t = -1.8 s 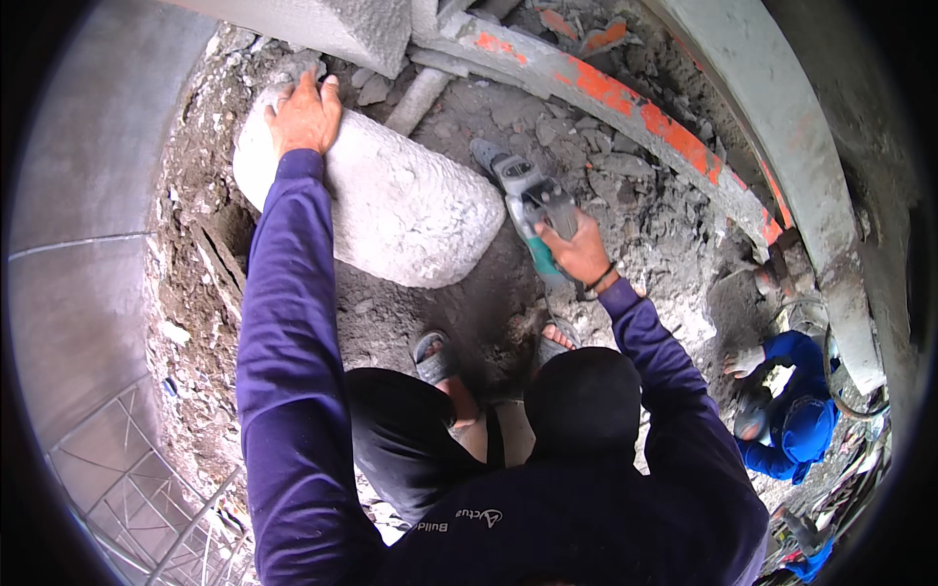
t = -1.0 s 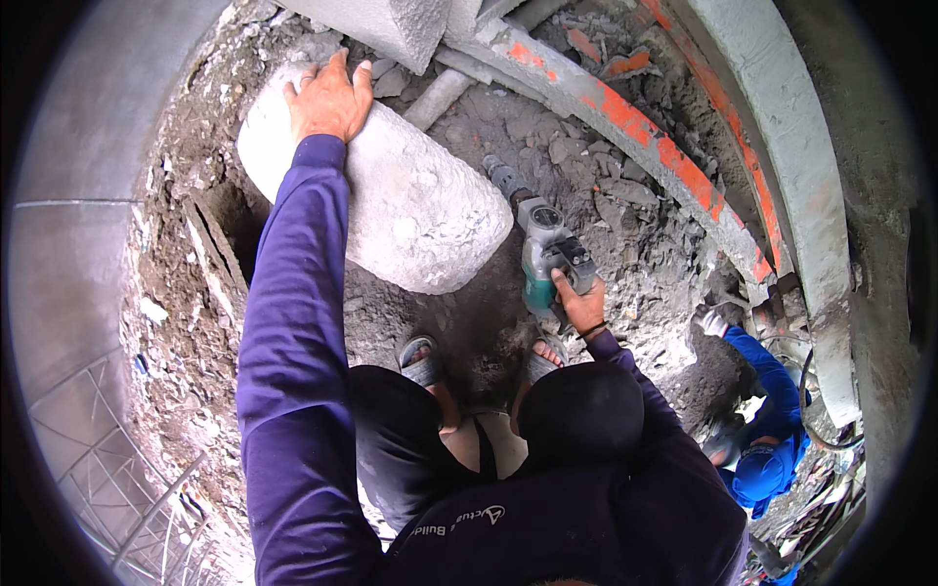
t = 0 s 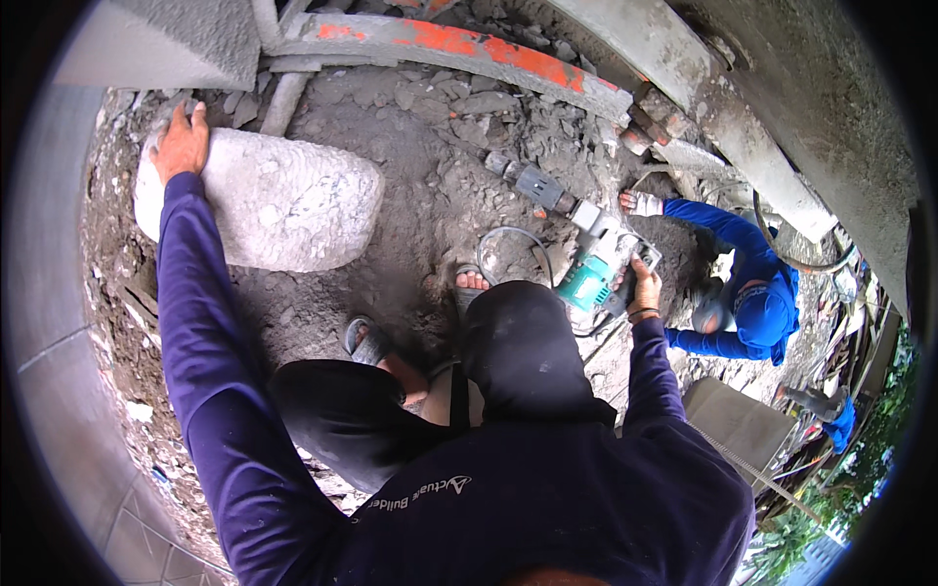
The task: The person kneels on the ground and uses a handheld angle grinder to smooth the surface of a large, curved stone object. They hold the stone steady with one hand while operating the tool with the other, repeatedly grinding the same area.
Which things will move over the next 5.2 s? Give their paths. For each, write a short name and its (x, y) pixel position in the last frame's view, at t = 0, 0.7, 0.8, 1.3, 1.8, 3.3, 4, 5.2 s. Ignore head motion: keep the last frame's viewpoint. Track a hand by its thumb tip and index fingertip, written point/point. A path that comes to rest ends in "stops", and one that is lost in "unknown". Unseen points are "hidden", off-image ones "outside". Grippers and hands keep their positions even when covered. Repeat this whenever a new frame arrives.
teal and grey demolition hammer: (598, 246) (577, 255) (577, 248) (584, 231) stops
left hand: (196, 107)/(175, 103) (189, 109)/(166, 108) (182, 115)/(160, 114) (198, 112)/(177, 109) (198, 112)/(178, 111) (206, 114)/(200, 117) stops
right hand: (631, 254)/(629, 258) (612, 270)/(642, 268) (602, 266)/(625, 251) (541, 250)/(544, 242) (544, 266)/(543, 265) (314, 126)/(308, 125) (391, 165)/(381, 159) (325, 143)/(314, 140)

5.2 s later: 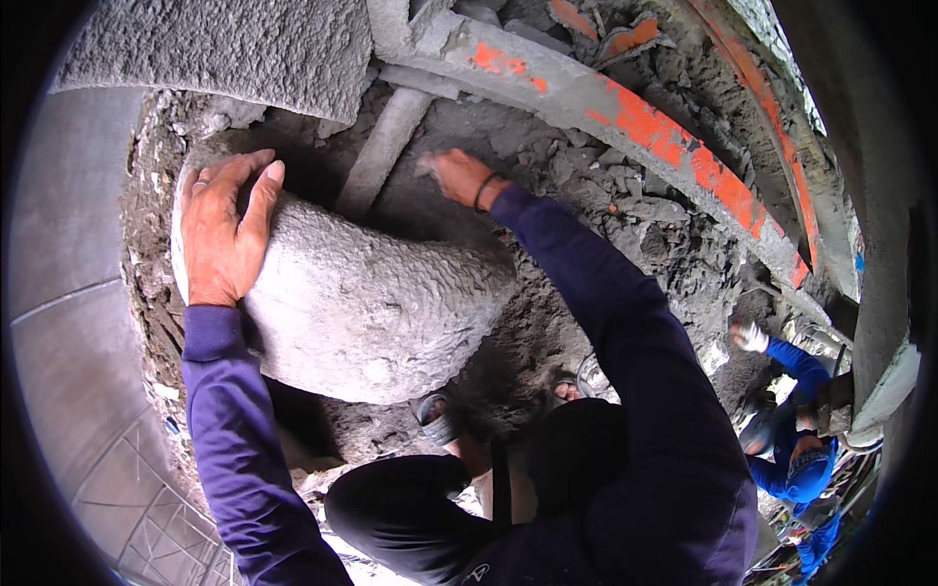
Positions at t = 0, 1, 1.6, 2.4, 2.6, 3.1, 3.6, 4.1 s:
right hand: (444, 181)/(429, 171) (421, 199)/(414, 185) (429, 191)/(422, 177) (409, 183)/(397, 174) (427, 180)/(420, 180) (481, 201)/(473, 195) (447, 189)/(443, 186) (494, 191)/(491, 182)

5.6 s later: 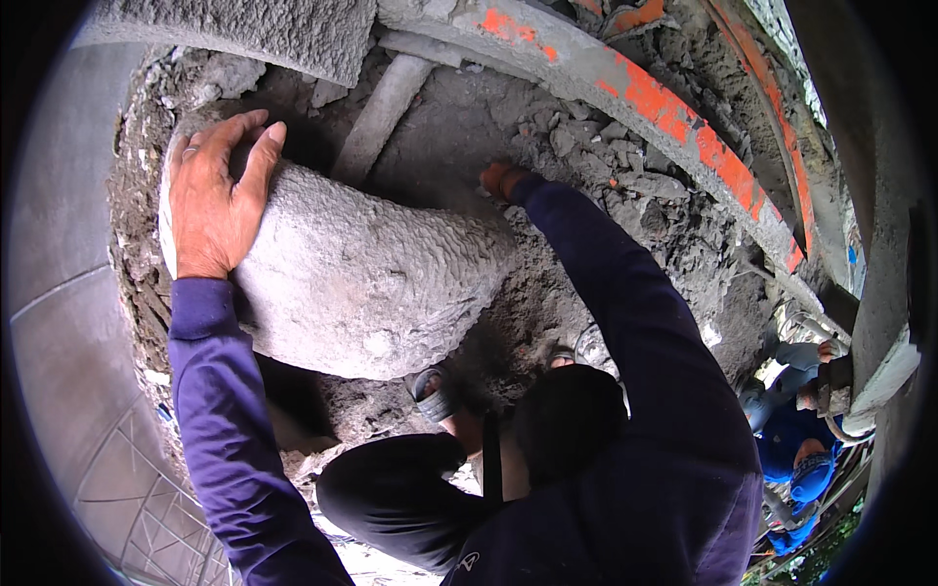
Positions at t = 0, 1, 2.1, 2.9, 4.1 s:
teal and grey demolition hammer: (718, 318) (718, 318) (718, 318) (708, 406) (634, 479)
small grey concrete fragment: hidden (443, 152) (742, 273) hidden hidden
left hand: (274, 135)/(253, 120) (269, 131)/(255, 117) (258, 107)/(238, 94) (284, 126)/(259, 129) (293, 109)/(277, 107)
right hand: (488, 186)/(488, 181) (443, 160)/(449, 138) (724, 280)/(742, 269) (692, 379)/(680, 380) (631, 316)/(638, 266)

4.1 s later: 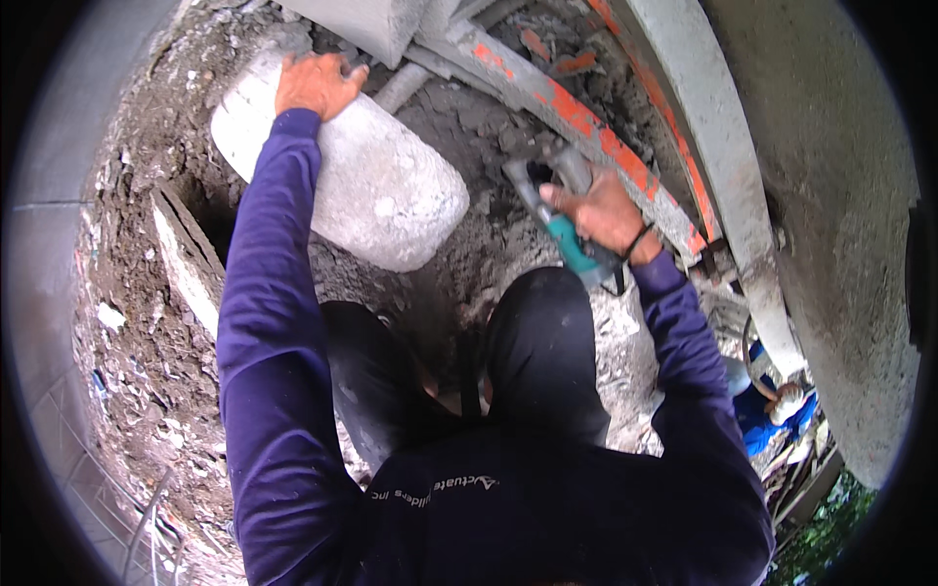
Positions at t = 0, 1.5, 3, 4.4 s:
teal and grey demolition hammer: (557, 208) (546, 168) (491, 122) (488, 88)
left hand: (364, 68)/(343, 68) (365, 79)/(340, 80) (529, 59)/(504, 62) outside/(495, 1)
right hand: (547, 194)/(551, 176) (516, 154)/(530, 147) (482, 85)/(487, 92) (484, 56)/(505, 66)

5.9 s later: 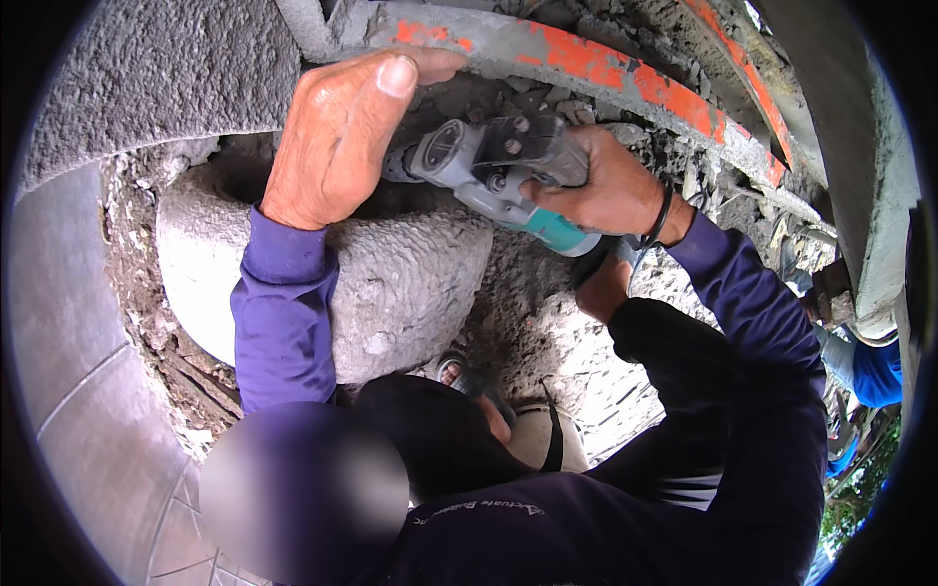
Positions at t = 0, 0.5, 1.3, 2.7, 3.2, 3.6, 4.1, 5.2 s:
teal and grey demolition hammer: (498, 176) (522, 206) (570, 213) (412, 100) (400, 104) (417, 129) (513, 177) (433, 169)
left hand: (400, 59)/(445, 61) (415, 52)/(454, 66) (575, 244)/(551, 132) outside/(356, 23) (294, 4)/(320, 17) (334, 20)/(353, 35) (448, 77)/(456, 60) (365, 32)/(401, 49)
right hand: (526, 195)/(526, 170) (557, 230)/(557, 215) (567, 219)/(566, 205) (370, 113)/(410, 81) (359, 94)/(377, 80) (383, 111)/(401, 85) (537, 201)/(539, 179) (392, 129)/(411, 84)

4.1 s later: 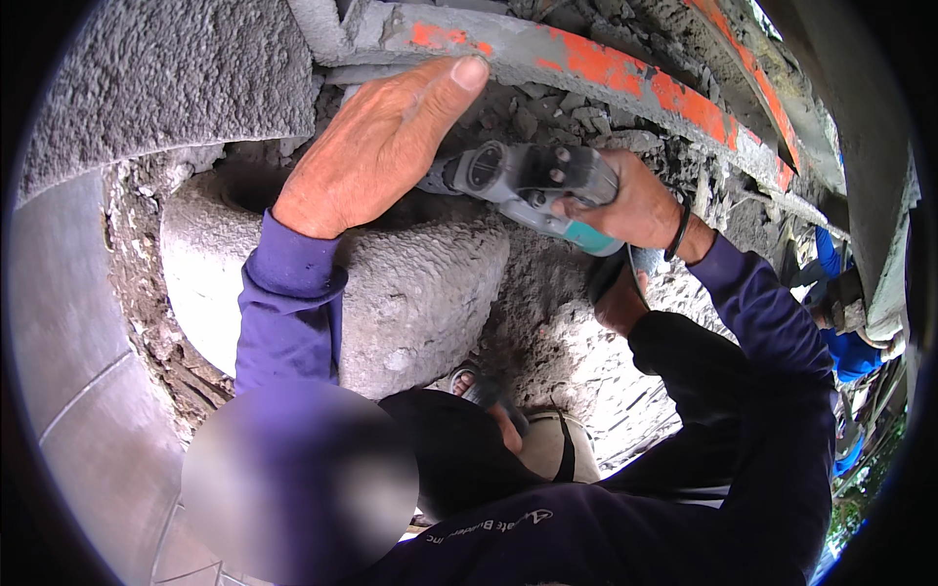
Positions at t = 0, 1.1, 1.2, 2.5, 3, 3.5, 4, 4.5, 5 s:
teal and grey demolition hammer: (535, 188) (470, 184) (468, 175) (454, 169) (508, 197) (547, 207) (566, 187) (526, 221) (559, 254)
left hand: (485, 86)/(482, 67) (410, 32)/(434, 52) (436, 13)/(453, 44) (399, 16)/(401, 16) (533, 118)/(522, 67) (541, 176)/(506, 111) (528, 157)/(487, 96) (479, 238)/(511, 118) (385, 62)/(462, 92)
right hand: (560, 212)/(560, 189) (426, 140)/(443, 91) (428, 122)/(446, 80) (402, 117)/(410, 106) (498, 166)/(511, 148) (560, 214)/(558, 193) (593, 199)/(595, 191) (523, 248)/(517, 198) (605, 322)/(628, 188)

